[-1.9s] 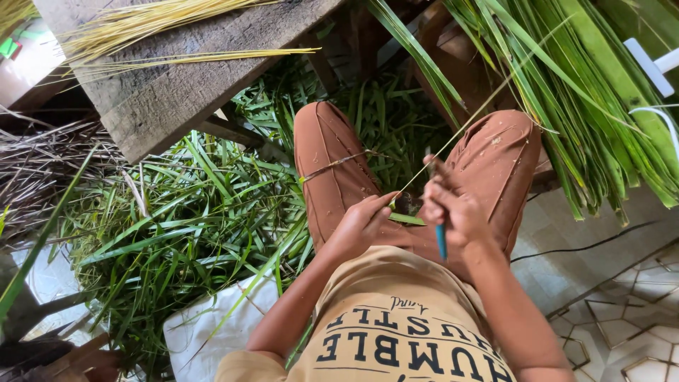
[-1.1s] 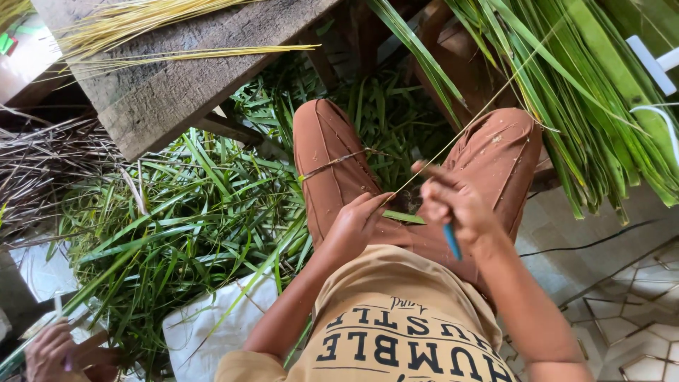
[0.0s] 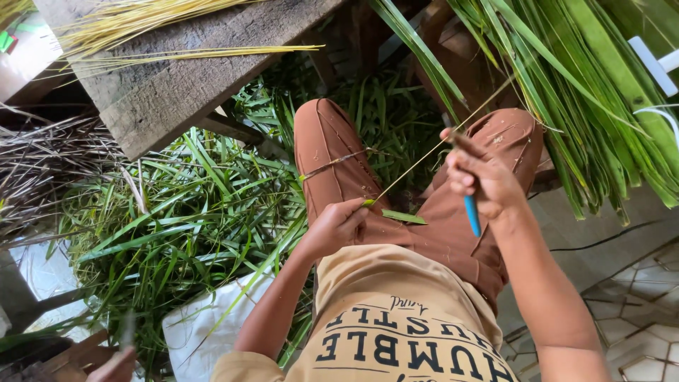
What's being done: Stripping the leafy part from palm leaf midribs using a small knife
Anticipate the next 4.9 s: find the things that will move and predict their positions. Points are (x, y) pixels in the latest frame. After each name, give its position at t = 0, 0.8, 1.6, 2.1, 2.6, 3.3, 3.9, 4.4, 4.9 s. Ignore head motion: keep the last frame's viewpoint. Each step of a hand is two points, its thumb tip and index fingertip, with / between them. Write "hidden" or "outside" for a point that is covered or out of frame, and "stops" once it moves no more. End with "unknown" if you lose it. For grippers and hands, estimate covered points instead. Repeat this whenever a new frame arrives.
small knife with blue handle: (463, 180) (417, 213) (413, 218) (423, 214) (456, 179) (467, 172) (462, 177) (454, 180) (411, 215)
thin palm midrib with leaf remnant: (440, 144) (451, 131) (462, 124) (463, 127) (437, 127) (444, 134) (438, 139) (456, 137) (438, 123)
left hand: (366, 212)/(362, 227) (389, 204)/(398, 192) (396, 196)/(398, 201) (397, 194)/(407, 197) (384, 209)/(392, 199) (375, 209)/(378, 216) (375, 207)/(382, 221) (383, 206)/(397, 211) (393, 195)/(392, 191)
right hand: (459, 154)/(448, 128) (410, 195)/(403, 167) (402, 205)/(399, 191) (413, 200)/(411, 178) (450, 156)/(455, 123) (466, 149)/(460, 120) (460, 154)/(454, 125) (454, 162)/(452, 130) (401, 200)/(397, 178)

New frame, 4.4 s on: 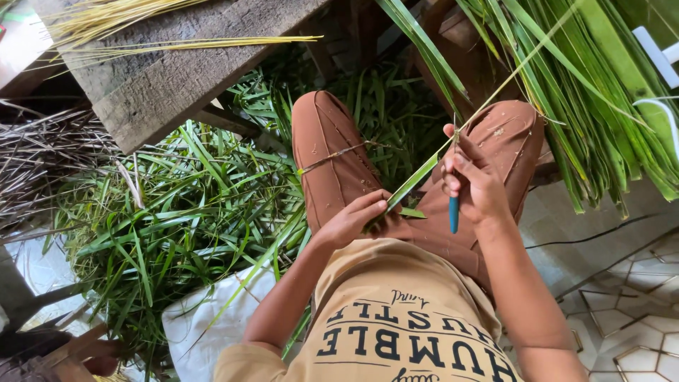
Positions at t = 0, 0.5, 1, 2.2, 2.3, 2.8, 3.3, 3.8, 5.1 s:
small knife with blue handle: (455, 175) (411, 210) (423, 211) (422, 210) (443, 194) (426, 209) (422, 209) (426, 209) (431, 196)
thin palm midrib with leaf remnant: (458, 132) (440, 117) (466, 137) (452, 125) (456, 130) (454, 121) (454, 121) (361, 150) (412, 177)
left hand: (383, 201)/(397, 206) (393, 190)/(392, 185) (396, 184)/(396, 198) (392, 190)/(386, 191) (387, 193)/(380, 198) (387, 189)/(385, 203) (381, 195)/(382, 207) (384, 167)/(385, 158) (403, 190)/(411, 182)
right hand: (456, 157)/(454, 125) (402, 195)/(398, 172) (414, 201)/(409, 176) (414, 191)/(406, 167) (437, 171)/(428, 146) (419, 188)/(413, 164) (413, 190)/(406, 165) (422, 192)/(428, 153) (421, 186)/(423, 181)

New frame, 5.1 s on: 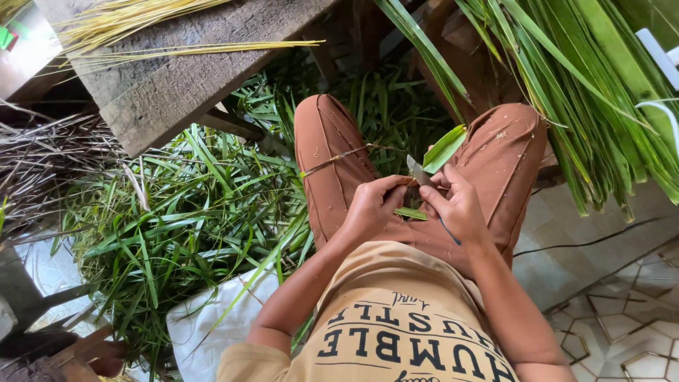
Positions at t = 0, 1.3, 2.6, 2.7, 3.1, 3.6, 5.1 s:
small knife with blue handle: (433, 198) (419, 196) (436, 176) (434, 174) (420, 202) (419, 201) (484, 181)
thin palm midrib with leaf remnant: (414, 179) (402, 170) (403, 170) (403, 168) (405, 166) (401, 163) hidden
left hand: (405, 192)/(413, 184) (390, 184)/(396, 178) (383, 197)/(390, 193) (381, 195)/(389, 192) (385, 190)/(393, 185) (382, 184)/(388, 179) (325, 62)/(317, 65)
right hand: (423, 188)/(425, 183) (408, 183)/(425, 146) (432, 153)/(427, 129) (431, 153)/(427, 129) (412, 183)/(403, 161) (409, 185)/(403, 156) (467, 163)/(465, 174)

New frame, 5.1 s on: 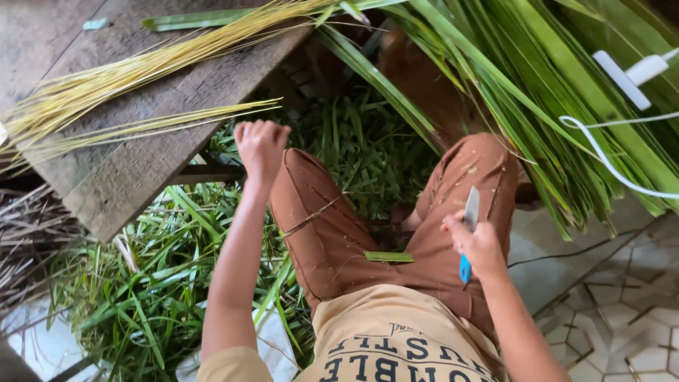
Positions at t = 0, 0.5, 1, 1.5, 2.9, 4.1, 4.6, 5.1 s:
small knife with blue handle: (468, 236) (550, 164) (548, 155) (500, 197) (398, 268) (390, 266) (393, 272) (414, 233)
long green palm leaflet: hidden hidden hidden (474, 155) (392, 149) (426, 159) (410, 158) (415, 180)
left hand: (289, 128)/(281, 133) (319, 165)/(319, 163) (330, 139)/(326, 145) (426, 211)/(425, 191) (368, 259)/(368, 233) (367, 255)/(373, 266) (364, 261)/(370, 274) (362, 287)/(363, 297)
right hand: (447, 218)/(447, 229) (532, 163)/(532, 154) (535, 154)/(543, 153) (474, 180)/(481, 184) (388, 243)/(384, 218) (380, 264)/(374, 241) (383, 260)/(376, 237) (410, 217)/(405, 191)

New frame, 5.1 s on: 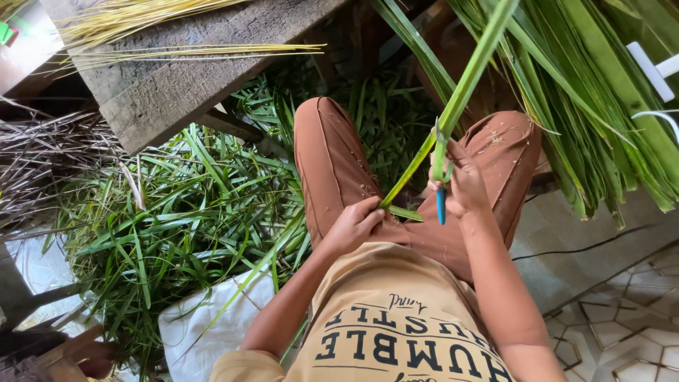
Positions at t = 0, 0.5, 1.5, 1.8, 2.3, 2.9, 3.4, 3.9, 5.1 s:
small knife with blue handle: (439, 173) (421, 180) (423, 172) (426, 172) (422, 176) (431, 162) (438, 157) (465, 133) (400, 189)
long green palm leaflet: (451, 115) (436, 109) (434, 122) (432, 128) (426, 130) (422, 135) (417, 143) (390, 160) (390, 157)
left hand: (383, 213)/(383, 222) (378, 197)/(387, 188) (380, 196)/(386, 171) (381, 188)/(391, 172) (387, 181)/(396, 167) (378, 184)/(390, 168) (386, 179)/(396, 164) (340, 205)/(350, 192) (381, 165)/(385, 172)
right hand: (438, 155)/(437, 131) (420, 160)/(419, 141) (422, 155)/(418, 140) (426, 152)/(424, 133) (420, 160)/(422, 139) (434, 146)/(439, 123) (441, 135)/(447, 111) (477, 108)/(481, 84) (394, 172)/(392, 148)

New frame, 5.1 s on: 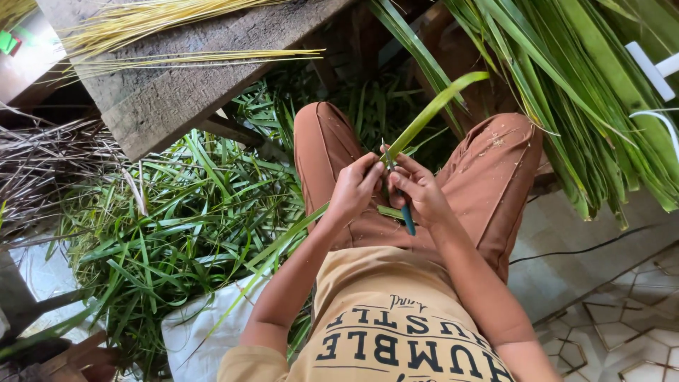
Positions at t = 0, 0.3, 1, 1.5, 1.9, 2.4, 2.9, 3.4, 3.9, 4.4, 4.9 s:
small knife with blue handle: (399, 191) (400, 193) (402, 195) (408, 197) (415, 189) (437, 155) (446, 150) (397, 202) (439, 173) (411, 201) (454, 168)
long green palm leaflet: (388, 159) (386, 165) (387, 166) (389, 176) (381, 174) (358, 186) (357, 196) (377, 174) (371, 189) (369, 184) (366, 191)
left hand: (380, 167)/(384, 174) (378, 165)/(380, 178) (392, 168)/(395, 175) (389, 166)/(388, 181) (389, 177)/(390, 190) (342, 198)/(344, 206) (357, 202)/(360, 210) (380, 172)/(384, 179) (363, 190)/(366, 195) (366, 178)/(366, 192) (367, 184)/(364, 198)
right hand: (393, 174)/(390, 150) (393, 181)/(390, 155) (394, 181)/(387, 156) (400, 186)/(396, 155) (412, 173)/(411, 146) (435, 133)/(436, 108) (442, 130)/(447, 108) (389, 195)/(389, 161) (436, 157)/(435, 125) (401, 192)/(402, 150) (454, 149)/(457, 116)

